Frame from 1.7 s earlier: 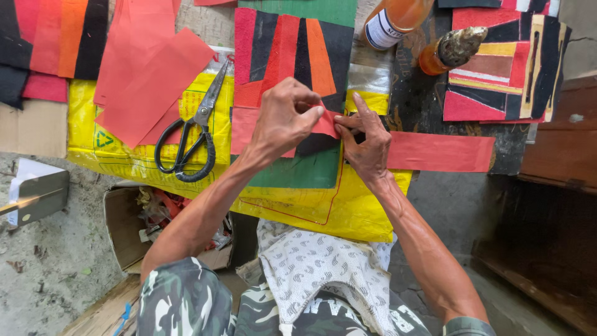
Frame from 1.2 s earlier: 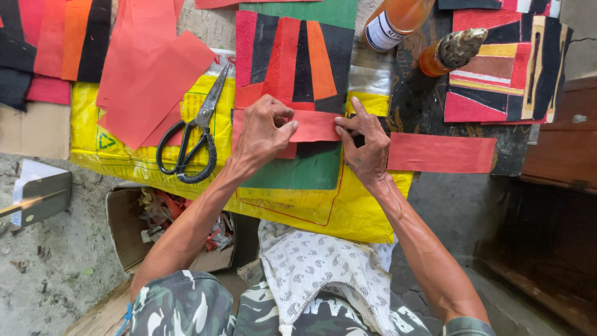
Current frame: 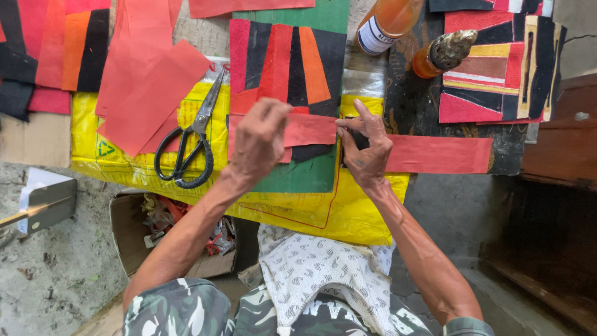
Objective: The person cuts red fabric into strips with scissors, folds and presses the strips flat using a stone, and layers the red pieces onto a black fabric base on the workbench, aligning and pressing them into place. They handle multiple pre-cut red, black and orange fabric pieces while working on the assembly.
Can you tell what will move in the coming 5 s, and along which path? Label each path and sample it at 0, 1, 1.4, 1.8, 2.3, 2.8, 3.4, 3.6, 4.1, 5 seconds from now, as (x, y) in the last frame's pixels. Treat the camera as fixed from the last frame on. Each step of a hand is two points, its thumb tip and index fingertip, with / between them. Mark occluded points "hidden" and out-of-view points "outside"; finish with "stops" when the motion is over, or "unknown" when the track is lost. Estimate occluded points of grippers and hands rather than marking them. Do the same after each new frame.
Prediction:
small orange bottle with crusted top: (442, 54) (442, 54) (442, 54) (442, 54) (442, 54) (442, 54) (442, 54) (442, 54) (333, 154) (361, 135)
short red fabric strip: (311, 130) (296, 156) (298, 158) (283, 169) (273, 166) (269, 166) (289, 164) stops
left hand: (286, 125)/(288, 107) (299, 184)/(296, 150) (296, 183)/(287, 153) (323, 218)/(316, 187) (304, 199)/(294, 166) (310, 195)/(296, 155) (244, 152)/(232, 134) (239, 143)/(233, 124) (285, 159)/(284, 145) (304, 145)/(302, 132)
right hand: (337, 129)/(357, 97) (314, 155)/(321, 133) (334, 150)/(342, 131) (315, 151)/(346, 103) (302, 160)/(313, 132) (306, 162)/(317, 133) (337, 154)/(350, 129) (432, 98)/(540, 77) (323, 179)/(349, 111) (360, 156)/(384, 74)

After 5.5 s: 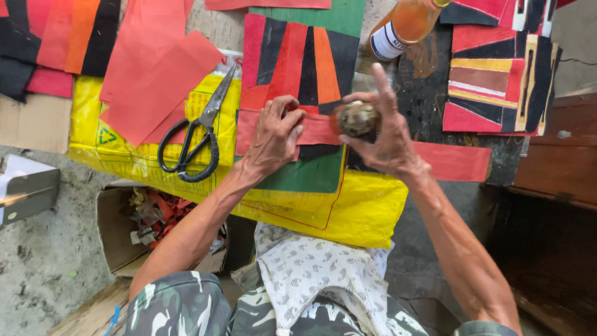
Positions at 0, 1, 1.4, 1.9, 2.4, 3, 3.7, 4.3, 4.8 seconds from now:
black-handled steel scissors: (201, 127) (201, 127) (187, 81) (164, 82) (177, 57) (195, 24) (190, 28) (223, 106) (225, 117)
small orange bottle with crusted top: (355, 121) (385, 98) (421, 48) (452, 36) stops
red, black and orange patchwork panel: (297, 87) (297, 87) (297, 87) (297, 87) (269, 30) (266, 20) (319, 16) (339, 45) (340, 56)
short red fabric strip: (316, 130) (316, 130) (316, 130) (316, 130) (316, 130) (282, 66) (275, 19) (292, 56) (291, 71)
left hand: (299, 130)/(301, 116) (286, 100)/(294, 81) (183, 116)/(168, 93) (164, 119)/(151, 103) (200, 90)/(184, 90) (206, 62)/(190, 60) (177, 82)/(163, 21) (200, 144)/(200, 95) (205, 154)/(203, 105)
right hand: (338, 138)/(373, 68) (374, 113)/(417, 44) (392, 70)/(474, 10) (336, 80)/(350, 40) (314, 42)/outside outside (333, 48)/outside (309, 38)/outside (297, 59)/(267, 19)

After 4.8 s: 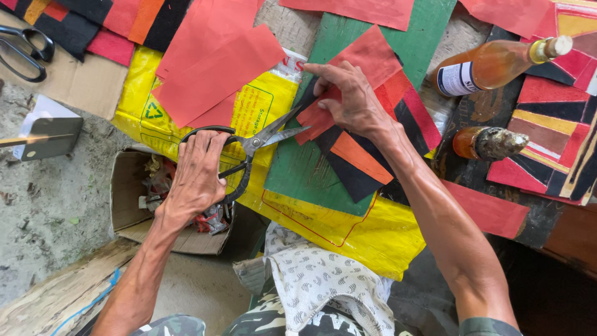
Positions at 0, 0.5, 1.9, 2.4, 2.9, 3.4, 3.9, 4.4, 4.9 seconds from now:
red, black and orange patchwork panel: (368, 112) (347, 107) (356, 100) (353, 99) (353, 98) (359, 96) (356, 101) (349, 107) (345, 110)
short red fabric strip: (317, 119) (298, 114) (301, 113) (299, 113) (300, 116) (307, 111) (305, 119) (297, 124) (293, 126)
left hand: (218, 179)/(226, 134) (206, 178)/(213, 134) (215, 168)/(223, 129) (214, 166)/(222, 128) (212, 171)/(217, 129) (221, 167)/(228, 127) (220, 173)/(226, 134) (215, 173)/(220, 142) (215, 176)/(218, 138)
right hand: (325, 106)/(305, 68) (311, 103)/(289, 65) (306, 102)/(272, 69) (306, 98)/(269, 63) (313, 104)/(275, 66) (309, 98)/(276, 60) (308, 101)/(272, 62) (294, 106)/(266, 64) (290, 111)/(262, 66)

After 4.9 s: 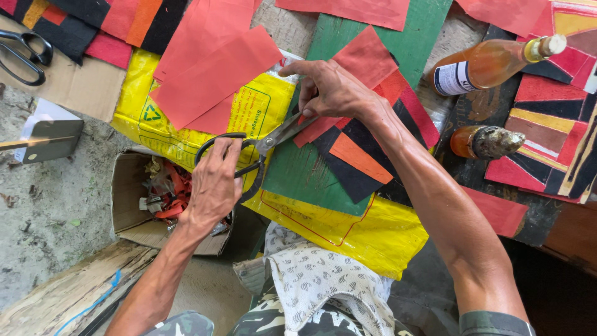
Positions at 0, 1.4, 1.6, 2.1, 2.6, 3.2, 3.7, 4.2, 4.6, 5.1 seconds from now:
black-handled steel scissors: (258, 149) (249, 138) (229, 130) (285, 95) (274, 96) (247, 102) (241, 141) (259, 137) (261, 125) (254, 134)
red, black and orange patchwork panel: (366, 113) (366, 119) (362, 118) (360, 95) (370, 84) (379, 101) stops
short red fabric strip: (316, 129) (317, 127) (320, 120) (321, 122) (328, 121) (336, 126) (344, 131) (341, 134) (338, 135) (335, 137)
left hand: (235, 176)/(238, 139) (224, 164)/(232, 134) (224, 161)/(219, 142) (288, 124)/(282, 115) (280, 129)/(274, 112) (237, 143)/(234, 111) (211, 166)/(224, 127) (227, 159)/(245, 123) (224, 143)/(248, 108) (219, 153)/(240, 118)
right hand: (309, 113)/(282, 69) (302, 101)/(283, 59) (367, 73)/(376, 27) (368, 56)/(359, 5) (338, 99)/(329, 58) (335, 112)/(318, 70) (344, 104)/(332, 64) (349, 104)/(329, 67) (344, 107)/(323, 70) (331, 106)/(318, 62)

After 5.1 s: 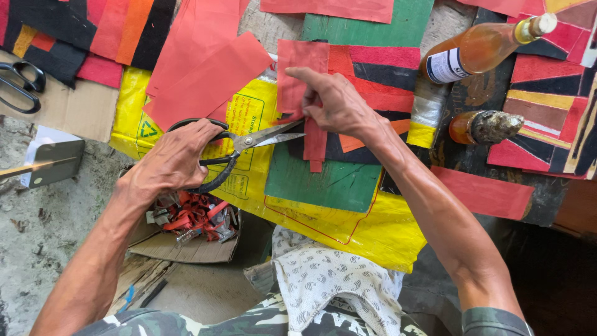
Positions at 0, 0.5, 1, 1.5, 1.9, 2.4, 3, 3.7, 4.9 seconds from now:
black-handled steel scissors: (235, 145) (245, 133) (248, 128) (248, 122) (249, 122) (246, 124) (246, 129) (256, 133) (195, 118)
short red fabric strip: (315, 141) (315, 141) (315, 143) (312, 141) (309, 139) (307, 143) (305, 147) (305, 148) (310, 150)
left hand: (202, 167)/(219, 130) (212, 154)/(230, 119) (214, 144)/(233, 112) (217, 142)/(234, 104) (212, 132)/(235, 103) (206, 136)/(233, 106) (208, 143)/(233, 107) (223, 142)/(244, 112) (317, 118)/(305, 114)
right hand: (309, 111)/(290, 69) (309, 112)/(294, 66) (319, 113)/(297, 75) (317, 112)/(299, 74) (313, 112)/(297, 76) (312, 115)/(296, 80) (311, 118)/(295, 84) (312, 118)/(298, 86) (343, 163)/(340, 134)

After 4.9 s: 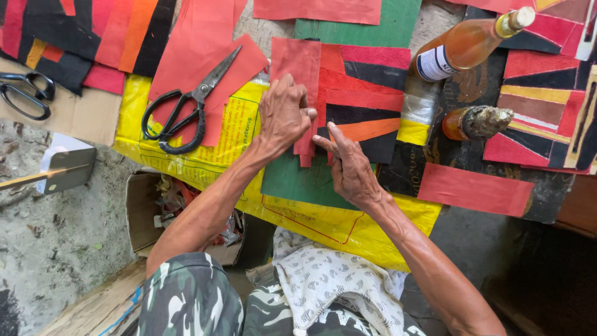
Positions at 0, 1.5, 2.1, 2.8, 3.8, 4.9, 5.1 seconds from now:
small orange bottle with crusted top: (477, 123) (434, 146) (292, 112) (294, 118) (286, 139) (223, 143) (221, 137)
short red fabric strip: (304, 143) (296, 152) stops
thin red fabric offcut: hidden (411, 210) (329, 147) (330, 147) (328, 144) (380, 153) (391, 135)
left hand: (313, 113)/(301, 109) (431, 163)/(435, 124) (308, 123)/(291, 94) (312, 129)/(298, 101) (301, 137)/(285, 109) (251, 144)/(199, 109) (251, 139)/(213, 109)
right hand: (340, 157)/(335, 126) (429, 187)/(451, 160) (320, 145)/(333, 112) (323, 144)/(335, 112) (325, 139)/(331, 111) (391, 128)/(418, 100) (380, 130)/(418, 95)

